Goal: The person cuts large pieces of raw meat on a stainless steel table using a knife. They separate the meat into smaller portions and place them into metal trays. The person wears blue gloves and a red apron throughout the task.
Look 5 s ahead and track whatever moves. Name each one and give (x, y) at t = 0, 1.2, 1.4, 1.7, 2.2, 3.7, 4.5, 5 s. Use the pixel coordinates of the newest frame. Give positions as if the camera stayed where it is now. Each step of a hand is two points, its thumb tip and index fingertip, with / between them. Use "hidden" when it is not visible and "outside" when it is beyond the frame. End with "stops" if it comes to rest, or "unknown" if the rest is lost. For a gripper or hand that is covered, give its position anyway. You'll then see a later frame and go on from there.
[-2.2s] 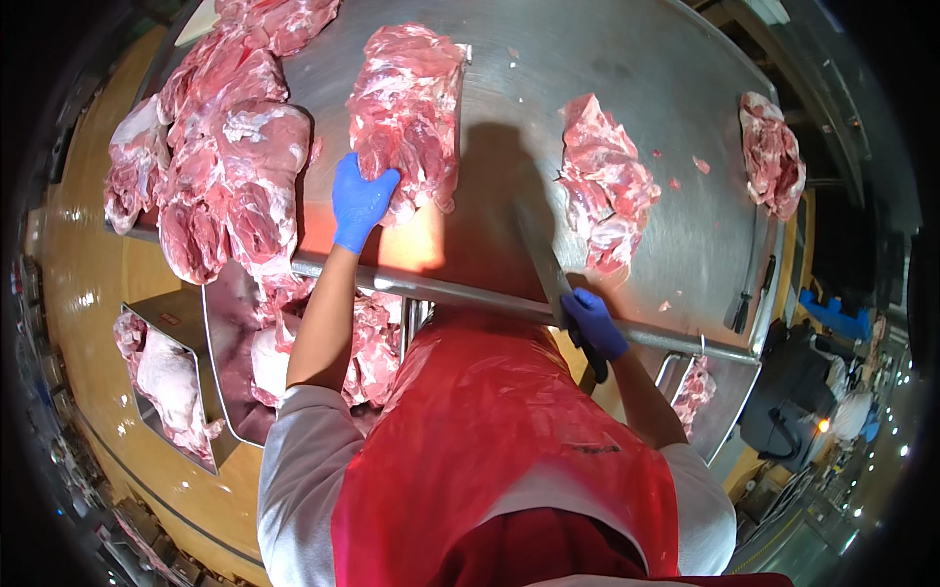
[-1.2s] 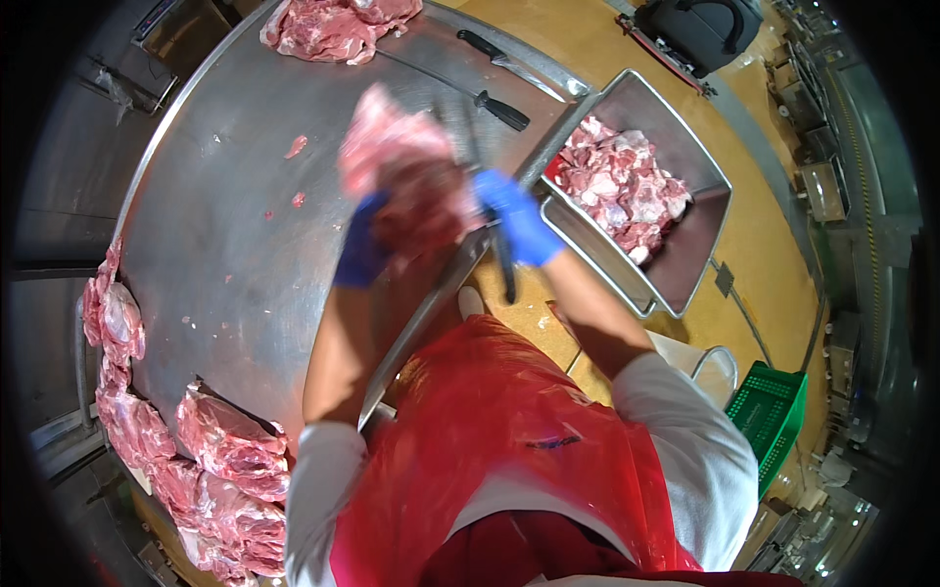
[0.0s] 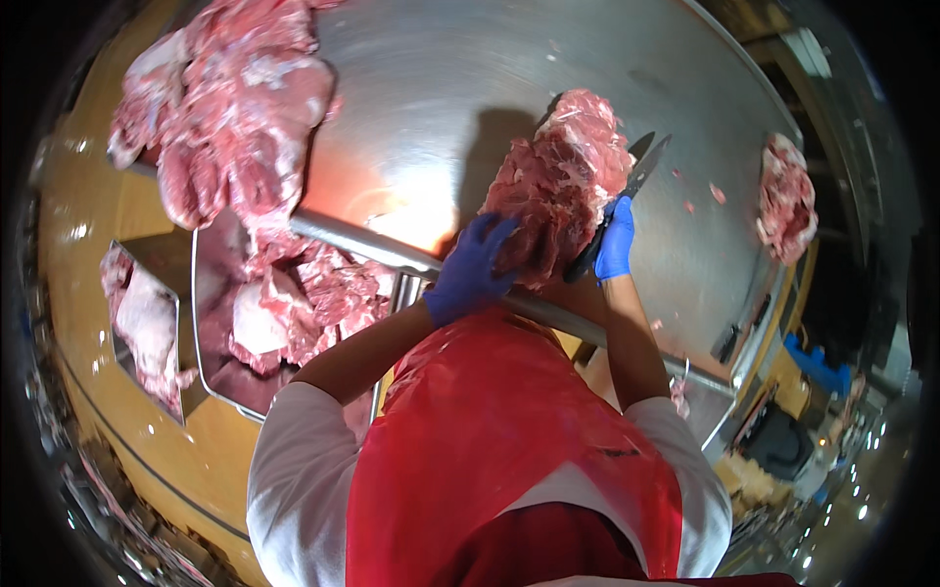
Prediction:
large black-handled butcher knife: (624, 198) (718, 227) (723, 211) (723, 195) (631, 205) (602, 160) (595, 198) (536, 201)
long thick slab of raw meat: (558, 188) (622, 206) (623, 192) (627, 183) (636, 184) (628, 161) (623, 148) (575, 164)
small chunk of raw meat: hidden hidden hidden hidden hidden (568, 162) (554, 168) (688, 163)
left hand: (522, 266)/(508, 211) (609, 232)/(627, 202) (614, 215)/(618, 201) (571, 214)/(576, 191) (568, 226)/(574, 192) (539, 188)/(535, 179) (540, 209)/(545, 199) (685, 137)/(692, 127)
right hand: (622, 192)/(606, 199) (712, 230)/(708, 234) (715, 215)/(711, 220) (706, 214)/(705, 212) (628, 256)/(636, 251) (597, 223)/(596, 213) (607, 239)/(610, 234) (526, 178)/(517, 183)

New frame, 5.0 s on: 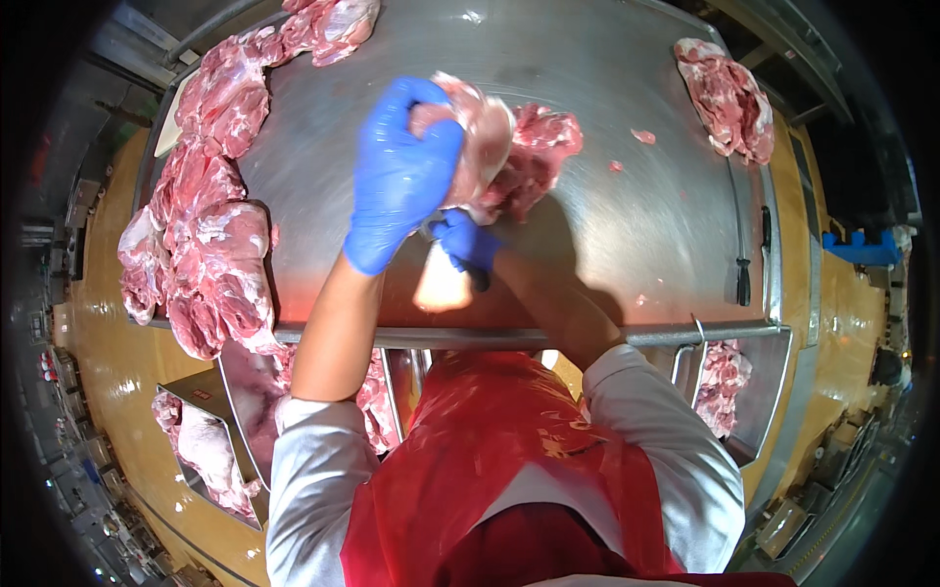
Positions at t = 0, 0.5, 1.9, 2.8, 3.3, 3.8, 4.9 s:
large black-handled butcher knife: (455, 242) (597, 257) (632, 204) (639, 247) (502, 181) (295, 291) (756, 239)
long thick slab of raw meat: (532, 154) (532, 154) (532, 154) (493, 196) (413, 241) (269, 417) hidden
small chunk of raw meat: (467, 139) (793, 351) hidden hidden hidden hidden hidden
left hand: (443, 122)/(445, 108) (783, 370)/(781, 367) (547, 327)/(553, 324) (440, 130)/(441, 144) (379, 244)/(377, 235) (292, 419)/(300, 404) (700, 84)/(697, 62)
right hand: (435, 228)/(432, 235) (614, 300)/(606, 297) (628, 206)/(627, 215) (629, 274)/(626, 278) (507, 196)/(502, 196) (321, 309)/(314, 308) (749, 250)/(744, 244)

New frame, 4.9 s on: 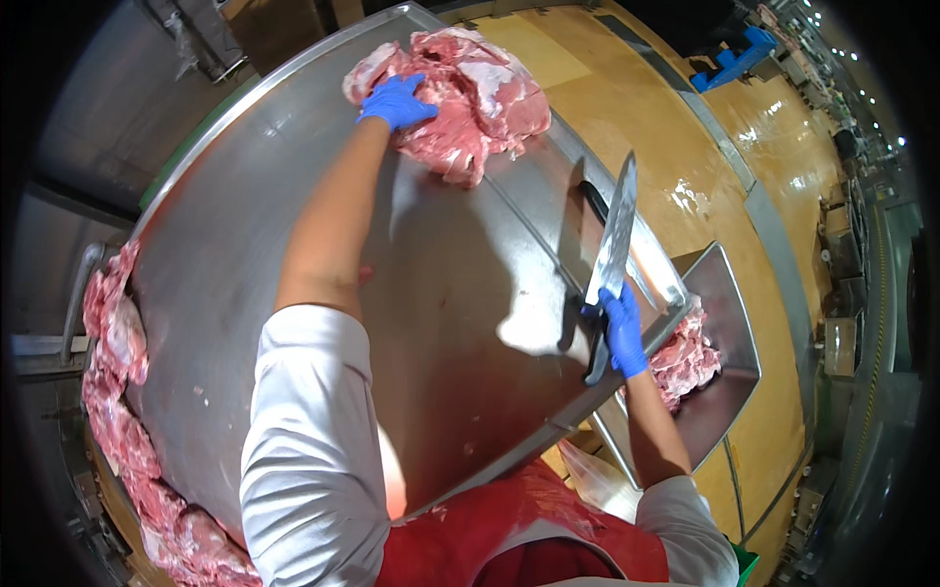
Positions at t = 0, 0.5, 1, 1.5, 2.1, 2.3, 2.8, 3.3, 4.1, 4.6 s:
large black-handled butcher knife: (609, 264) (518, 66) (351, 222) (355, 338) (307, 356) (252, 377) (299, 272) (277, 302) (233, 351) (234, 342)
broad folded piece of raw meat with fat: (455, 103) (431, 121) (286, 329) (268, 448) (254, 473) (256, 469) (256, 457) (251, 440) (243, 461) (230, 459)
left hand: (433, 110)/(418, 79) (431, 124)/(420, 108) (335, 357)/(316, 343) (278, 457)/(260, 450) (259, 441)/(232, 428) (261, 454)/(242, 440) (328, 396)/(288, 380) (258, 407)/(248, 393) (277, 426)/(247, 417) (254, 432)/(229, 418)
right hand: (602, 292)/(598, 278) (507, 68)/(506, 78) (357, 237)/(356, 232) (357, 365)/(374, 333) (317, 379)/(313, 368) (259, 391)/(250, 374) (328, 323)/(320, 311) (290, 330)/(283, 285) (236, 362)/(223, 334) (241, 360)/(231, 328)

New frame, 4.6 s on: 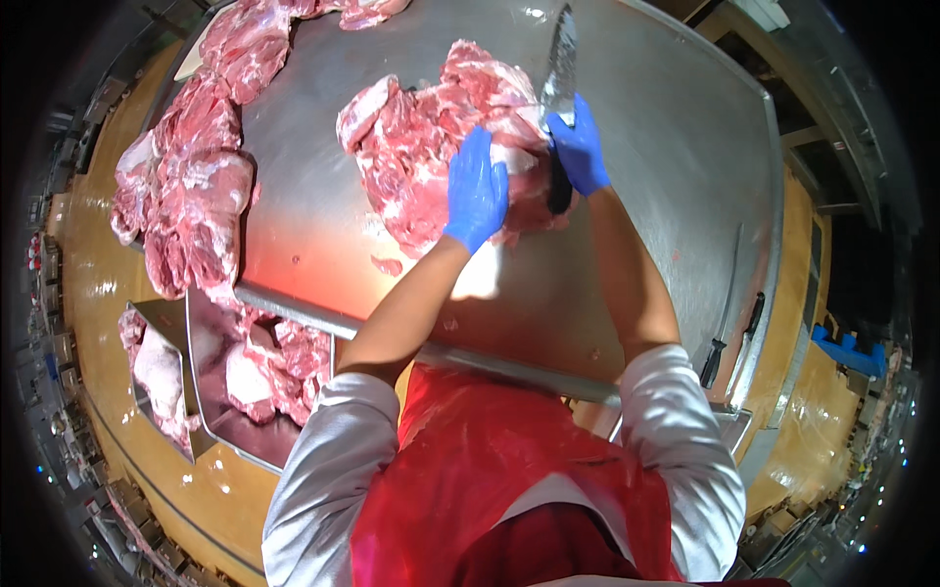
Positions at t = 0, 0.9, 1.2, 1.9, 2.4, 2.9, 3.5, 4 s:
large black-handled butcher knife: (558, 103) (576, 132) (542, 160) (508, 271) (596, 343) (495, 182) (498, 281) (566, 299)
broad folded piece of raw meat with fat: (452, 150) (464, 192) (456, 216) (464, 234) (473, 238) (463, 240) (424, 233) (429, 258)
left hand: (504, 162)/(488, 128) (462, 148)/(449, 94) (459, 180)/(455, 127) (455, 166)/(444, 132) (451, 122)/(443, 106) (451, 162)/(450, 156) (370, 148)/(388, 134) (290, 163)/(287, 149)
right hand: (552, 117)/(563, 95) (574, 149)/(592, 128) (529, 158)/(539, 139) (522, 311)/(515, 241) (635, 393)/(625, 326) (499, 193)/(506, 166) (504, 296)/(500, 236) (641, 340)/(581, 300)

